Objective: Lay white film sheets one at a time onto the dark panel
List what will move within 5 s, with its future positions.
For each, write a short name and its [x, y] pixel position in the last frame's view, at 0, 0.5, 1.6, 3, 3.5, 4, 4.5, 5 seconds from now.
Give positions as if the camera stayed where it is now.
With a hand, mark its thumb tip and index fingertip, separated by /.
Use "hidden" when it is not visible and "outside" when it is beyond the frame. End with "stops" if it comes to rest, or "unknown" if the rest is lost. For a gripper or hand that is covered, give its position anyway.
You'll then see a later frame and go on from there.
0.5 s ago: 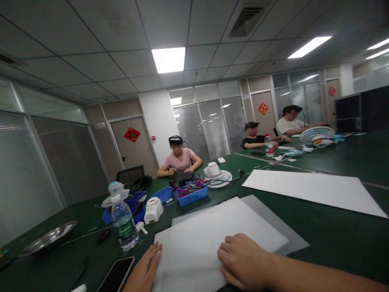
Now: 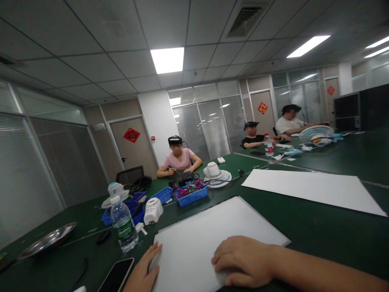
dark display panel: hidden hidden hidden [239, 245] [215, 250] [210, 247] [253, 226] [263, 216]
opaque white film sheet: [313, 188] [314, 188] [210, 241] [208, 229] [202, 227] [202, 223] [236, 202] [256, 189]
left hand: [158, 264]/[160, 246] [157, 259]/[160, 251] [159, 260]/[159, 247] [165, 266]/[164, 243] [161, 259]/[164, 246] [159, 258]/[159, 240] [151, 254]/[150, 239] [145, 255]/[149, 240]
right hand: [229, 289]/[216, 274] [273, 194]/[276, 189] outside/[206, 284] [231, 269]/[226, 265] [224, 248]/[216, 246] [223, 238]/[216, 237] [261, 208]/[258, 194] [282, 207]/[270, 197]

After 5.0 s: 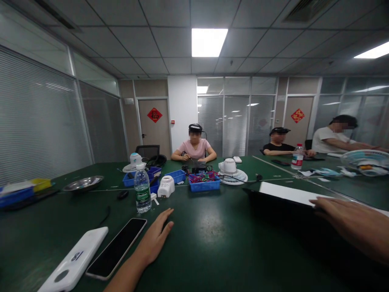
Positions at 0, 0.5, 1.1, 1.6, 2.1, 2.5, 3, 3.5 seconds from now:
dark display panel: [304, 225] [268, 249] [240, 230] stops
opaque white film sheet: [295, 195] [364, 200] stops
translucent white film sheet: hidden [378, 236] outside outside outside [271, 227] [254, 228] [250, 232]
left hand: [171, 221]/[172, 209] [176, 217]/[182, 216] [189, 228]/[188, 222] [186, 226]/[185, 224] [183, 227]/[183, 222] [186, 225]/[185, 217] [191, 226]/[188, 217] [188, 235]/[186, 219]
right hand: [330, 224]/[315, 209] [267, 288]/[254, 273] [275, 210]/[273, 204] [284, 209]/[290, 209] [301, 192]/[296, 190] outside/[238, 276] [258, 255]/[253, 240] [260, 277]/[243, 244]

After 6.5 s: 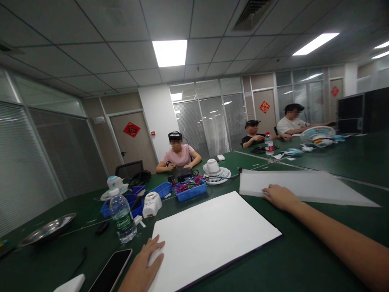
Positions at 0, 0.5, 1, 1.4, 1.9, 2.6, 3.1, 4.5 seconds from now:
opaque white film sheet: [210, 237] [210, 237] [210, 237] [210, 237] [210, 237] [210, 237] [210, 237] [209, 225]
translucent white film sheet: hidden [305, 182] [305, 182] [305, 182] [306, 183] [274, 220] [222, 231] [212, 225]
translucent white film sheet: [307, 187] [262, 219] [236, 227] [213, 233] [210, 235] [210, 235] hidden hidden
left hand: [163, 254]/[164, 244] [162, 252]/[163, 241] [164, 255]/[164, 240] [163, 256]/[164, 239] [164, 251]/[166, 247] [162, 250]/[162, 242] [164, 251]/[163, 240] [156, 257]/[161, 235]
right hand: [263, 197]/[265, 192] [230, 243]/[231, 244] [233, 233]/[231, 231] [233, 261]/[222, 246] [263, 195]/[265, 184] [231, 234]/[236, 237] [230, 254]/[228, 247] [244, 255]/[239, 257]

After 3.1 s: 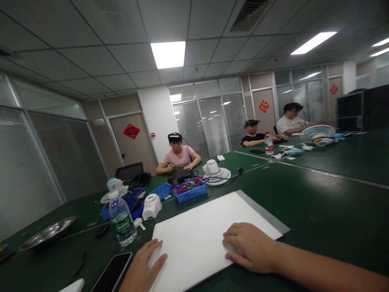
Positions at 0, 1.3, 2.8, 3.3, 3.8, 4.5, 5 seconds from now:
dark display panel: hidden [229, 257] [266, 210] [275, 195] [241, 217] [202, 244] [202, 244]
opaque white film sheet: [207, 239] [208, 229] hidden hidden [312, 193] stops
translucent white film sheet: hidden hidden hidden hidden hidden [299, 223] [318, 218]
translucent white film sheet: [219, 235] [208, 229] hidden hidden hidden hidden hidden
left hand: [163, 255]/[162, 244] [155, 261]/[159, 238] [157, 258]/[150, 232] [154, 260]/[149, 234] [154, 250]/[155, 236] [157, 254]/[159, 242] [159, 251]/[161, 243]
right hand: [228, 258]/[226, 251] [243, 259]/[237, 261] [272, 187]/[274, 179] [283, 180]/[278, 172] [248, 214]/[247, 203] [227, 220]/[223, 209] [253, 190]/[257, 190]

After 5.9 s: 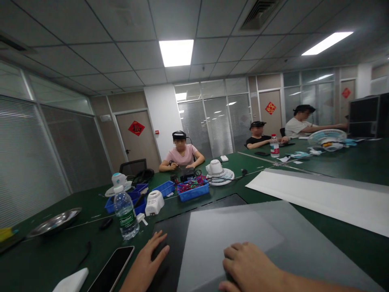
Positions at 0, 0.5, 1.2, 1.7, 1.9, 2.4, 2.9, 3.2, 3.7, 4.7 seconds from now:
translucent white film sheet: [261, 243] [208, 240] [214, 241] [214, 241] [214, 241] hidden hidden hidden hidden hidden
translucent white film sheet: hidden hidden hidden hidden hidden hidden hidden hidden [331, 199] [222, 239]
translucent white film sheet: hidden hidden hidden [320, 216] [279, 219] [214, 237] [214, 240] [213, 239] [214, 240] hidden
left hand: [167, 246]/[167, 234] [164, 246]/[164, 237] [168, 250]/[166, 236] stops
right hand: [221, 289]/[227, 273] [238, 216]/[235, 210] [269, 199]/[270, 192] [259, 198]/[259, 199] [240, 222]/[239, 224] [226, 258]/[228, 253] unknown

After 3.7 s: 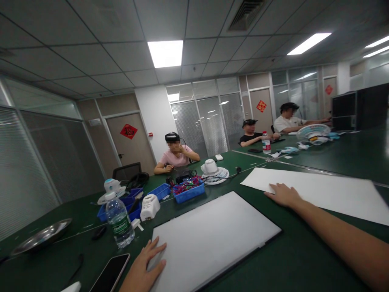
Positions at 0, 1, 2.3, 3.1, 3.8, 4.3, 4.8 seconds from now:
dark display panel: hidden hidden hidden hidden hidden [217, 245] [208, 231]
opaque white film sheet: [315, 191] [315, 191] [223, 234] [215, 235] [211, 231] [202, 224] [194, 215]
translucent white film sheet: [315, 191] [215, 238] [157, 236] hidden hidden hidden hidden
left hand: [163, 259]/[164, 245] [162, 257]/[162, 241] [163, 256]/[159, 240] [162, 257]/[162, 241] [156, 252]/[161, 240] [163, 257]/[164, 238] [154, 253]/[154, 234]
right hand: [266, 192]/[269, 185] [219, 279]/[204, 255] outside/[204, 282] [226, 289]/[210, 247] [225, 277]/[220, 269] [230, 243]/[218, 238] [225, 211]/[220, 209]

